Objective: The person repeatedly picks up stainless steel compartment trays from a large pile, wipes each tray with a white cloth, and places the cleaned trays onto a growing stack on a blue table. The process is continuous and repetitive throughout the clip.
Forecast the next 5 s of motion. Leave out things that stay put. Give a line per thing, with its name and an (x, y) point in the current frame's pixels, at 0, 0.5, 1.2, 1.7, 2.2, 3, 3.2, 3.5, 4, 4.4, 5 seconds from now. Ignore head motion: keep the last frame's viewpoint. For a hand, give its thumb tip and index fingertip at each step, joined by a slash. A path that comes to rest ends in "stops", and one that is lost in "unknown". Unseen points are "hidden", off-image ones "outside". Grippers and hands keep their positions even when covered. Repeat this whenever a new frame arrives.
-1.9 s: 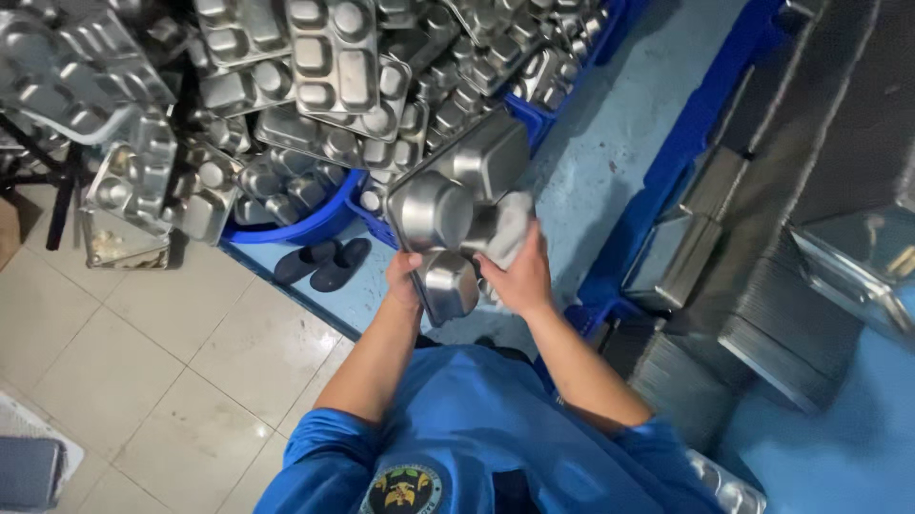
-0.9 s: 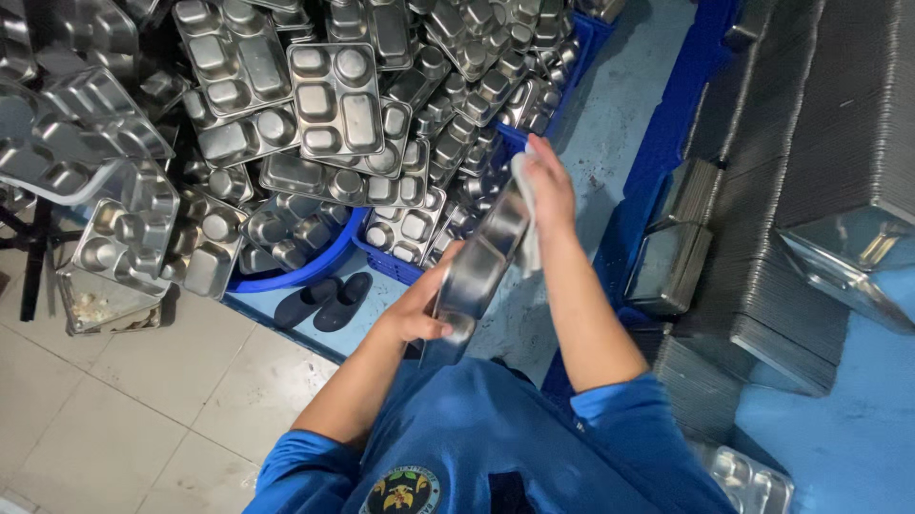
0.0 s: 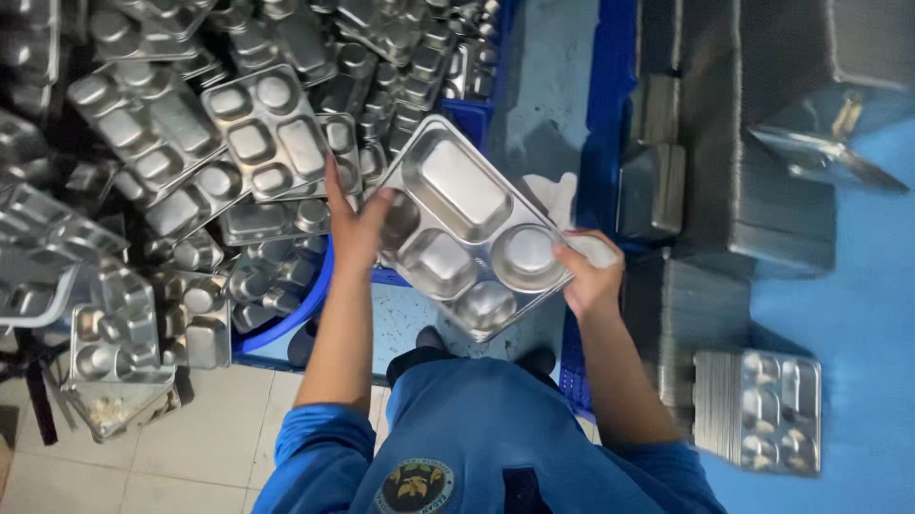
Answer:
white cloth: (575, 228) (731, 276) (803, 456) (810, 511) (634, 367) (368, 285) (343, 269) (316, 237) (295, 192) (302, 184) (303, 203)
steel compartment tray: (469, 228) (622, 273) (794, 459) (854, 489) (831, 479) hidden hidden hidden hidden hidden hidden
steel compartment tray: (267, 131) (267, 131) (267, 131) (267, 131) (267, 131) (267, 131) (267, 131) (267, 131) (283, 209) (301, 214) (314, 281)
left hand: (399, 199)/(352, 159) (542, 241)/(546, 213) (745, 417)/(774, 399) (737, 446)/(748, 411) (626, 365)/(625, 358) (385, 302)/(383, 279) (335, 285)/(329, 262) (273, 274)/(260, 269) (247, 248)/(232, 248) (242, 259)/(238, 252) (221, 329)/(236, 291)
right hand: (559, 249)/(571, 233) (709, 270)/(741, 279) (792, 465)/(799, 458) (758, 494)/(779, 486) (654, 369)/(647, 356) (387, 271)/(380, 277) (356, 251)/(342, 256) (319, 221)/(310, 224) (280, 160)/(285, 167) (286, 154)/(294, 155) (306, 222)/(298, 199)

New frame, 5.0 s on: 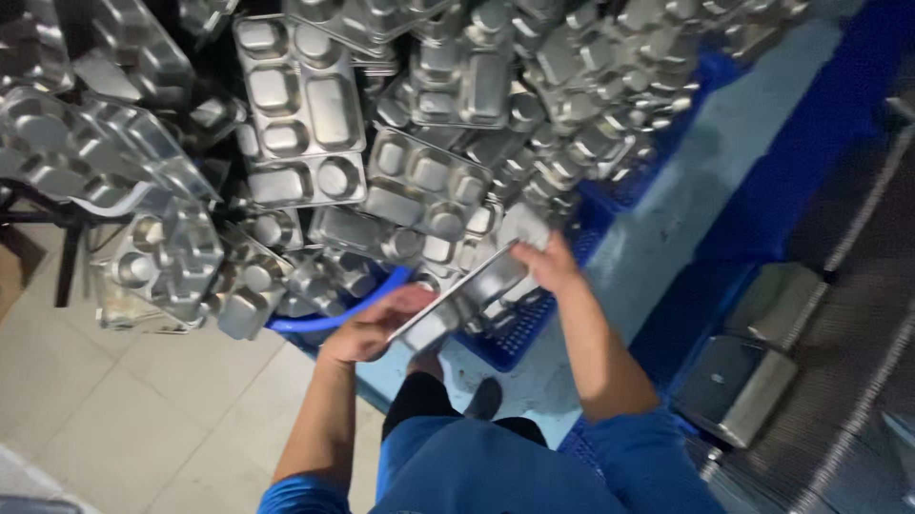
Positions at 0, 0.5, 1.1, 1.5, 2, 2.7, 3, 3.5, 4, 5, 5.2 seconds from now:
white cloth: (523, 228) (571, 341) (504, 402) (454, 408) (502, 402) (576, 364) (581, 359) (628, 354) (697, 402) (658, 449) (667, 445)
steel compartment tray: (465, 297) (509, 382) (493, 336) (469, 274) (475, 260) (481, 301) (494, 334) (550, 374) (557, 370) (599, 319) (608, 332)
left hand: (394, 328)/(415, 287) (503, 378)/(528, 362) (493, 365)/(508, 301) (447, 375)/(472, 300) (424, 344)/(466, 287) (396, 391)/(445, 315) (423, 379)/(468, 342) outside/(601, 402) (473, 408)/(538, 347) (594, 506)/(653, 456) (535, 368)/(537, 303)
right hand: (516, 250)/(518, 221) (565, 353)/(568, 331) (506, 404)/(534, 360) (449, 447)/(487, 387) (497, 413)/(520, 374) (550, 362)/(568, 334) (560, 353)/(573, 318) (608, 382)/(626, 348) (716, 361)/(671, 338) (656, 427)/(655, 397) (654, 423)/(664, 407)

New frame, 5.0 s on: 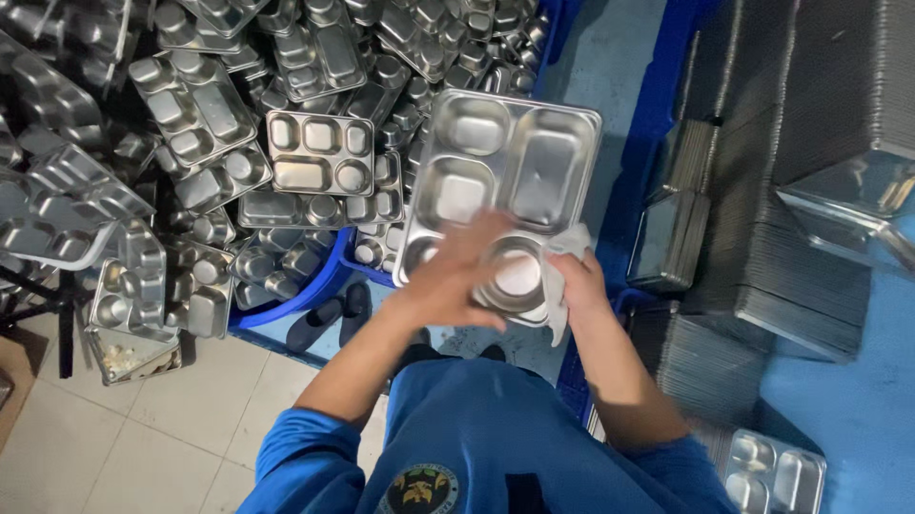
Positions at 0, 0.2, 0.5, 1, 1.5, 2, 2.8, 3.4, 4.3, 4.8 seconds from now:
white cloth: (563, 274) (572, 270) (573, 269) (561, 335) (733, 500) outside (709, 480) (496, 319) (386, 242) (380, 163)
steel compartment tray: (500, 204) (504, 207) (504, 218) (575, 193) (686, 360) (656, 448) (722, 481) stops
steel compartment tray: (320, 153) (320, 153) (320, 153) (320, 153) (320, 153) (320, 153) (320, 153) (320, 153) (320, 153) (192, 94)
left hand: (497, 314)/(513, 247) (420, 231)/(410, 186) (416, 250)/(439, 222) (532, 255)/(541, 222) (636, 297)/(654, 306) (698, 410)/(682, 404) (706, 457)/(712, 447) (520, 354)/(522, 334) (331, 265)/(319, 257) (287, 208)/(280, 208)
right hand: (551, 254)/(549, 236) (554, 255)/(560, 242) (559, 257)/(565, 252) (602, 320)/(591, 297) (742, 483)/(755, 475) outside outside/(731, 476) (534, 310)/(509, 316) (391, 237)/(381, 232) (380, 148)/(371, 152)

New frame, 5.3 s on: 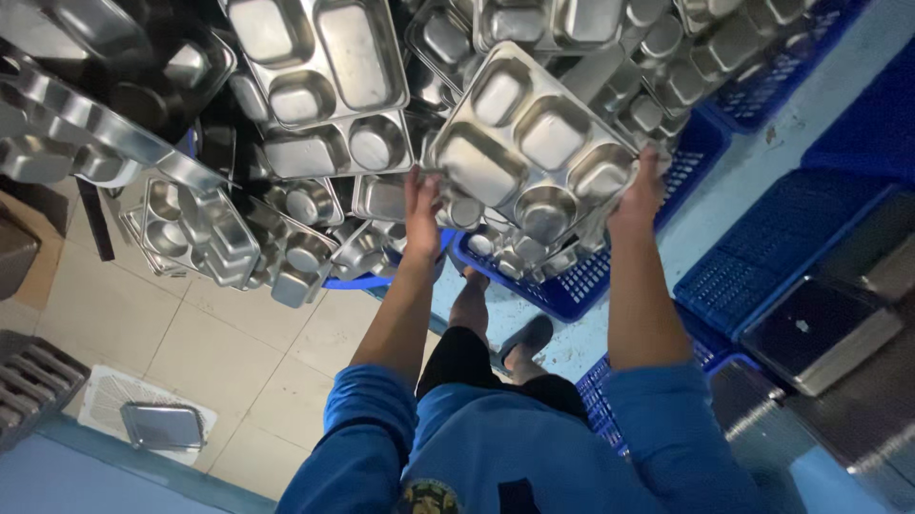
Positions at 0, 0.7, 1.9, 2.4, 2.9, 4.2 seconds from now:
white cloth: (629, 193) (681, 284) (840, 422) (699, 452) (670, 510) outside
steel compartment tray: (532, 147) (654, 274) (749, 341) (679, 409) (860, 462) outside
left hand: (428, 188)/(420, 170) (511, 232)/(538, 208) (541, 310)/(586, 276) (656, 325)/(673, 289) (732, 413)/(763, 374) outside
right hand: (649, 154)/(632, 150) (592, 343)/(618, 305) (854, 431)/(827, 396) (651, 475)/(658, 467) outside outside

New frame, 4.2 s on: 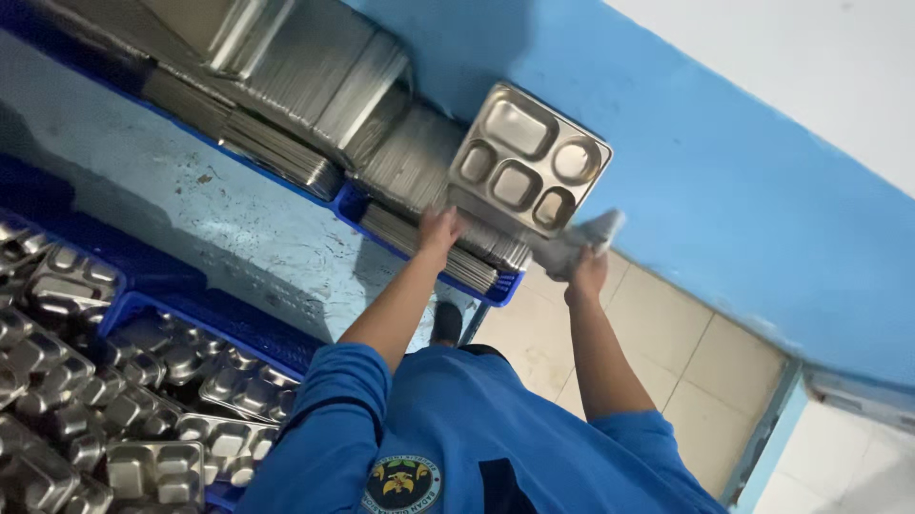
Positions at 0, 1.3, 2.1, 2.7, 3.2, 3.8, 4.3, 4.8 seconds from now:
white cloth: (576, 244) (242, 450) (276, 415) (206, 439) outside outside outside outside
steel compartment tray: hidden (194, 478) (191, 468) (149, 513) outside outside outside outside
left hand: (454, 211)/(440, 204) (267, 456)/(246, 440) (201, 452)/(199, 452) (220, 505)/(169, 506) outside/(189, 499) outside outside outside
right hand: (584, 243)/(587, 233) (239, 425)/(241, 434) (283, 414)/(283, 410) (186, 445)/(185, 445) outside outside outside outside

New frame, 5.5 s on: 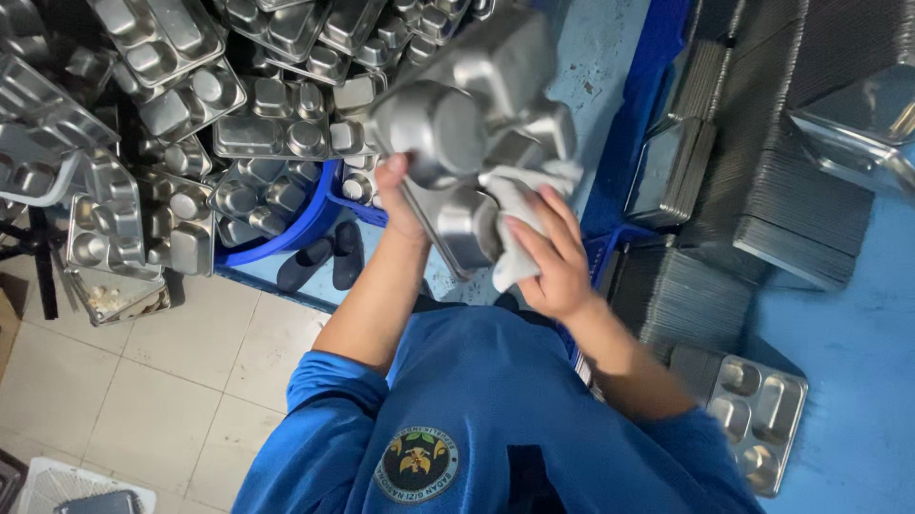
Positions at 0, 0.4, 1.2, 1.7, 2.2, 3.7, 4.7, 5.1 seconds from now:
white cloth: (523, 217) (557, 186) (565, 162) (631, 126) (570, 123) (689, 274) (679, 508) (673, 413)
steel compartment tray: (472, 143) (480, 137) (454, 145) (514, 171) (492, 222) (574, 192) (768, 436) (768, 436)
left hand: (392, 159)/(437, 122) (385, 173)/(428, 124) (365, 174)/(402, 133) (428, 218)/(473, 161) (441, 277)/(487, 189) (506, 144)/(527, 150) (685, 372)/(686, 342) (685, 404)/(707, 382)
right hand: (514, 257)/(514, 216) (547, 204)/(558, 172) (561, 204)/(575, 169) (680, 119)/(631, 88) (578, 101)/(585, 72) (668, 255)/(669, 266) outside (713, 433)/(702, 422)

